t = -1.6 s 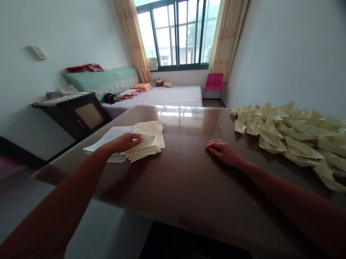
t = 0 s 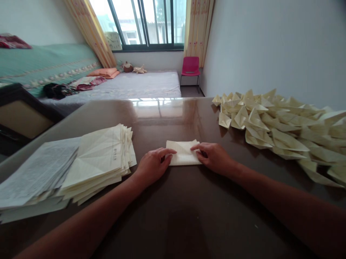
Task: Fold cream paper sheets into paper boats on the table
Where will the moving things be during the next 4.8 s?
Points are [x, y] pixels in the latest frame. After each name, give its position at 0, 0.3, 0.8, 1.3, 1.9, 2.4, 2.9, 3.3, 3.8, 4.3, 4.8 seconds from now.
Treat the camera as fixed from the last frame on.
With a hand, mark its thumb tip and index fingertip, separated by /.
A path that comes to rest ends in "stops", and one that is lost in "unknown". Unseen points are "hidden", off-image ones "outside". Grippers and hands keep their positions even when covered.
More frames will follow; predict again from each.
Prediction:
cream paper sheet: [183, 153] [183, 152] [184, 151] [184, 151] [185, 150] [187, 151] [188, 152] [188, 152] [188, 150] [193, 163] [188, 159]
left hand: [171, 156]/[176, 153] [171, 153]/[175, 150] [172, 154]/[176, 151] [171, 154]/[175, 149] [177, 168]/[189, 160] [177, 170]/[190, 161] [165, 167]/[174, 159] [176, 166]/[180, 159] [174, 160]/[178, 157] [181, 175]/[186, 171] [175, 175]/[178, 175]
right hand: [198, 154]/[191, 148] [198, 152]/[190, 149] [198, 152]/[191, 149] [197, 152]/[191, 149] [198, 152]/[193, 150] [199, 161]/[196, 160] [208, 174]/[207, 176] [204, 163]/[202, 164] [198, 159]/[197, 159] [205, 173]/[202, 176] [194, 152]/[197, 153]

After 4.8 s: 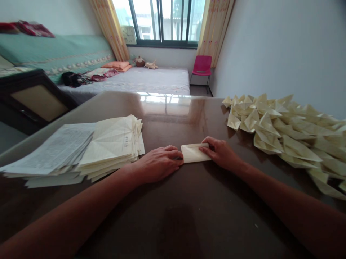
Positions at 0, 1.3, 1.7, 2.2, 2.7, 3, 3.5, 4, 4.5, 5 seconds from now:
cream paper sheet: [195, 153] [194, 152] [196, 151] [196, 151] [198, 151] [196, 152] [197, 149] [192, 142] [202, 151] [197, 153]
left hand: [180, 167]/[183, 168] [194, 186]/[196, 161] [193, 184]/[198, 160] [193, 185]/[196, 162] [188, 174]/[190, 163] [186, 164]/[185, 159] [187, 164]/[193, 150] [185, 154]/[188, 144] [183, 156]/[191, 148] [186, 162]/[189, 160]
right hand: [201, 148]/[202, 149] [198, 147]/[202, 149] [202, 147]/[199, 139] [194, 186]/[198, 155] [192, 193]/[196, 159] [201, 170]/[209, 165] [200, 157]/[200, 134] [203, 150]/[203, 130] [205, 142]/[205, 144] [204, 170]/[197, 149]

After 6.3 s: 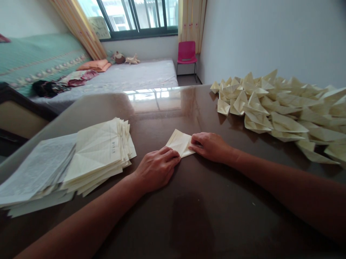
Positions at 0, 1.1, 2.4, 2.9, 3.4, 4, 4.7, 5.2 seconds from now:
left hand: [175, 165]/[182, 161] [178, 164]/[186, 157] [176, 160]/[182, 150] [168, 160]/[175, 152] [167, 158]/[172, 156] [179, 167]/[184, 164] [180, 153]/[175, 155] [180, 151]/[176, 153]
right hand: [191, 146]/[196, 147] [190, 146]/[193, 145] [196, 157]/[188, 151] [194, 148]/[186, 145] [193, 151]/[186, 146] [195, 162]/[195, 159] [193, 158]/[191, 154] [193, 158]/[190, 155]

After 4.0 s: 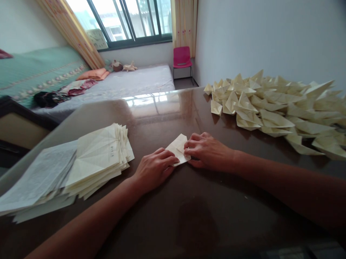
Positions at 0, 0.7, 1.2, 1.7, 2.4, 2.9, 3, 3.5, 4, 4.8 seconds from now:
cream paper sheet: [178, 150] [179, 147] [179, 147] [179, 147] [179, 147] [180, 147] [180, 147] [177, 149] [175, 157] [178, 163]
left hand: [174, 166]/[179, 163] [175, 153]/[171, 156] [175, 151]/[172, 154] [175, 152]/[173, 150] [181, 172]/[184, 155] [175, 163]/[182, 153] [175, 161]/[179, 153] [174, 153]/[178, 147] [175, 153]/[183, 143] [172, 157]/[174, 154]
right hand: [189, 161]/[189, 159] [187, 158]/[186, 154] [187, 158]/[184, 155] [187, 158]/[184, 157] [195, 167]/[188, 162] [192, 167]/[190, 165] [189, 162]/[187, 161] [188, 156]/[187, 156] [186, 159]/[187, 158] [188, 161]/[183, 159]

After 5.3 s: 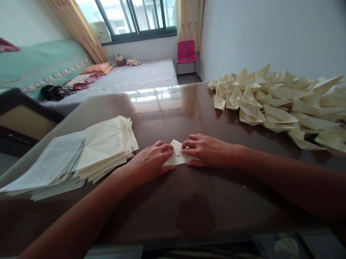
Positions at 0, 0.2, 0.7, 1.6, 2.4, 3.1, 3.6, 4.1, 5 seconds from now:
cream paper sheet: [177, 154] [178, 154] [178, 154] [177, 151] [178, 152] [181, 152] [184, 149] [179, 150] [179, 149]
left hand: [174, 167]/[176, 155] [171, 166]/[175, 158] [170, 165]/[176, 157] [175, 162]/[175, 156] [170, 151]/[168, 155] [173, 154]/[175, 150] [178, 160]/[187, 151] [175, 160]/[183, 151] [170, 163]/[173, 159]
right hand: [188, 165]/[185, 156] [190, 161]/[185, 156] [192, 158]/[184, 153] [186, 158]/[184, 156] [186, 146]/[185, 149] [187, 144]/[186, 145] [187, 142]/[186, 144] [194, 154]/[186, 148] [193, 158]/[183, 152]

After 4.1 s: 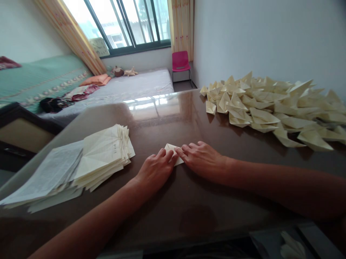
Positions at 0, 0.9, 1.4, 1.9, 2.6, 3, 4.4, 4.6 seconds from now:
cream paper sheet: [174, 154] [173, 154] [175, 154] [175, 155] [175, 155] [172, 157] [177, 147] [177, 147]
left hand: [170, 164]/[177, 156] [165, 168]/[168, 163] [162, 165]/[164, 165] [165, 161]/[164, 163] [167, 159]/[167, 159] [169, 152]/[172, 148] [165, 147]/[167, 147] [165, 149]/[169, 146]
right hand: [187, 157]/[180, 152] [186, 161]/[177, 156] [185, 149]/[187, 148] [182, 154]/[185, 148] [184, 152]/[182, 148] [178, 151]/[177, 147] [189, 147]/[187, 145] [188, 147]/[186, 144]

